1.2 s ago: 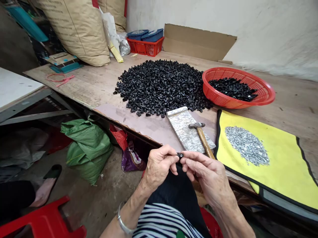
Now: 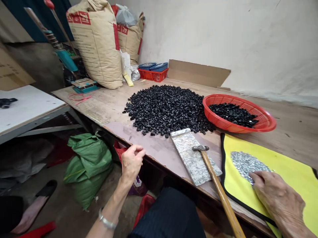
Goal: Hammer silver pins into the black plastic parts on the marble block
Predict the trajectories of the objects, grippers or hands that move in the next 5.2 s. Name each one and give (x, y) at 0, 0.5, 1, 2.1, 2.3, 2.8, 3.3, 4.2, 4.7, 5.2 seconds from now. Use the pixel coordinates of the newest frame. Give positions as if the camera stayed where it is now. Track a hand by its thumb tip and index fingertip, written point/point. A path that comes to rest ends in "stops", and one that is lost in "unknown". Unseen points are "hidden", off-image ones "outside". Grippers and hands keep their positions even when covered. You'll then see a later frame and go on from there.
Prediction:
small black plastic part: hidden hidden (174, 150) (194, 180) (193, 179) (193, 185) (195, 193) (199, 207) (204, 221) (211, 217)
left hand: (145, 149)/(145, 150) (153, 134)/(154, 134) (173, 147)/(172, 150) (193, 171)/(192, 182) (192, 170)/(191, 182) (192, 178)/(192, 185) (198, 194)/(196, 195) (201, 210)/(198, 210) (207, 225)/(203, 224) (213, 218)/(208, 218)
right hand: (253, 172)/(253, 175) (262, 171)/(260, 173) (266, 174)/(262, 173) (198, 178)/(196, 174) (196, 177)/(195, 176) (193, 180)/(194, 182) (198, 190)/(199, 195) (202, 206)/(202, 210) (208, 219)/(207, 224) (215, 212)/(215, 221)

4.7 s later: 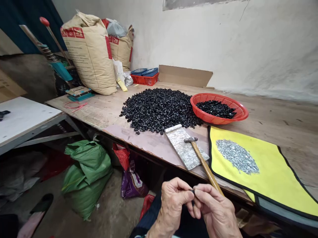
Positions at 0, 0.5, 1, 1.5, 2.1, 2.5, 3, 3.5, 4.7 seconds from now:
wooden-handled hammer: (208, 172) (208, 172) (207, 170) (206, 177) (213, 183) (209, 175) (210, 172) (209, 172) (207, 173)
small black plastic part: (193, 192) (198, 188) (190, 175) (179, 154) stops
left hand: (195, 194)/(192, 194) (199, 188)/(196, 190) (190, 175)/(187, 177) (180, 154)/(178, 156) (180, 153)/(178, 153) (178, 154)/(178, 154) stops
right hand: (195, 189)/(196, 194) (200, 184)/(202, 191) (205, 164)/(204, 166) (200, 162)/(204, 163) (202, 169)/(203, 175) (198, 171)/(196, 161) (200, 168)/(200, 158) (201, 168)/(200, 156) (202, 168)/(201, 159)

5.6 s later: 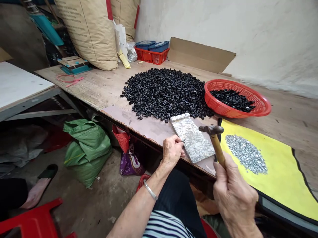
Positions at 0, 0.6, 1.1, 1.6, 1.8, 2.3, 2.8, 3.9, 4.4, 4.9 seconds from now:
wooden-handled hammer: (223, 165) (219, 165) (213, 167) stops
small black plastic part: (183, 143) (183, 143) (184, 147) (192, 167) (188, 165) (191, 169) (193, 175) hidden hidden hidden
small black plastic part: hidden hidden hidden hidden hidden hidden hidden hidden (178, 141) (183, 150)
left hand: (183, 144)/(182, 144) (183, 144)/(183, 145) (185, 148)/(183, 150) (192, 166)/(187, 167) (189, 163)/(184, 165) (189, 169)/(186, 171) (188, 176)/(191, 176) (143, 120)/(143, 118) (181, 141)/(177, 139) (182, 146)/(178, 150)
right hand: (211, 163)/(215, 151) (208, 164)/(211, 151) (208, 155)/(204, 154) (200, 169)/(194, 167) (197, 171)/(192, 167) (195, 169)/(193, 175) (199, 177)/(199, 182) (202, 161)/(206, 160) (245, 152)/(245, 151) unknown

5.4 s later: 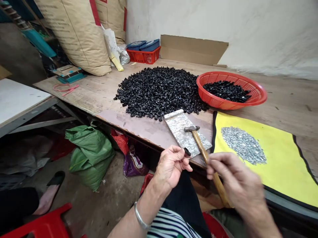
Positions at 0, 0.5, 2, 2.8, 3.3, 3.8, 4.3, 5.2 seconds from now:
small black plastic part: (187, 152) (190, 162) (176, 158) (178, 159) (186, 158) (180, 143) stops
tiny silver pin: hidden (191, 156) (176, 155) (179, 157) hidden hidden hidden hidden
left hand: (186, 149)/(181, 152) (193, 163)/(192, 156) (180, 160)/(176, 159) (181, 161)/(178, 159) (187, 157)/(181, 155) (182, 144)/(178, 142) (179, 145)/(177, 143) (179, 145)/(177, 144)
right hand: (214, 157)/(212, 159) (195, 150)/(194, 151) (179, 157)/(180, 156) (180, 158)/(184, 160) (191, 155)/(192, 155) (198, 154)/(202, 154) (204, 164)/(203, 163) (206, 163)/(206, 150)

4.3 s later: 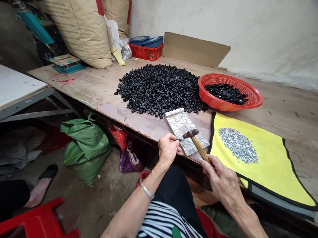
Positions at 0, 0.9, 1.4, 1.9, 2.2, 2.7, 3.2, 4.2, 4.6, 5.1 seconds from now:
wooden-handled hammer: (209, 163) (214, 159) (204, 163) (213, 161) (206, 161) (199, 166) (205, 158) (203, 155) (203, 157) (210, 165)
small black plastic part: (179, 140) (179, 140) (178, 141) (178, 140) (179, 140) (178, 141) (177, 148) (178, 154) (175, 146) (180, 141)
left hand: (179, 142)/(178, 140) (179, 143)/(177, 141) (180, 142)/(178, 141) (179, 143)/(177, 141) (179, 142)/(178, 140) (179, 142)/(178, 140) (179, 150)/(176, 150) (177, 156)/(175, 154) (178, 147)/(174, 148) (181, 144)/(179, 143)
right hand: (203, 160)/(202, 160) (205, 159)/(206, 147) (203, 159)/(202, 148) (203, 160)/(206, 147) (201, 160)/(202, 147) (197, 161)/(197, 150) (199, 145)/(197, 143) (181, 160)/(179, 155) (195, 149)/(199, 151) (202, 160)/(202, 160)

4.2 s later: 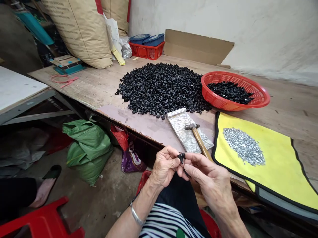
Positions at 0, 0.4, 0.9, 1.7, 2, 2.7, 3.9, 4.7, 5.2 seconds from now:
wooden-handled hammer: (209, 159) (207, 160) (215, 168) (210, 166) (209, 167) (210, 159) stops
small black plastic part: (181, 157) (178, 148) (183, 143) (182, 143) (182, 142) (189, 152) hidden hidden hidden
left hand: (181, 159)/(178, 157) (181, 149)/(177, 150) (184, 146)/(182, 145) (184, 146)/(182, 145) (185, 145)/(181, 144) (189, 153)/(185, 152) (138, 112)/(136, 109) (153, 118)/(153, 114) (154, 116)/(151, 116)
right hand: (185, 164)/(183, 158) (199, 151)/(203, 154) (207, 163)/(206, 163) (208, 168)/(210, 156) (202, 155)/(202, 150) (199, 153)/(190, 156) (243, 144)/(240, 146) unknown

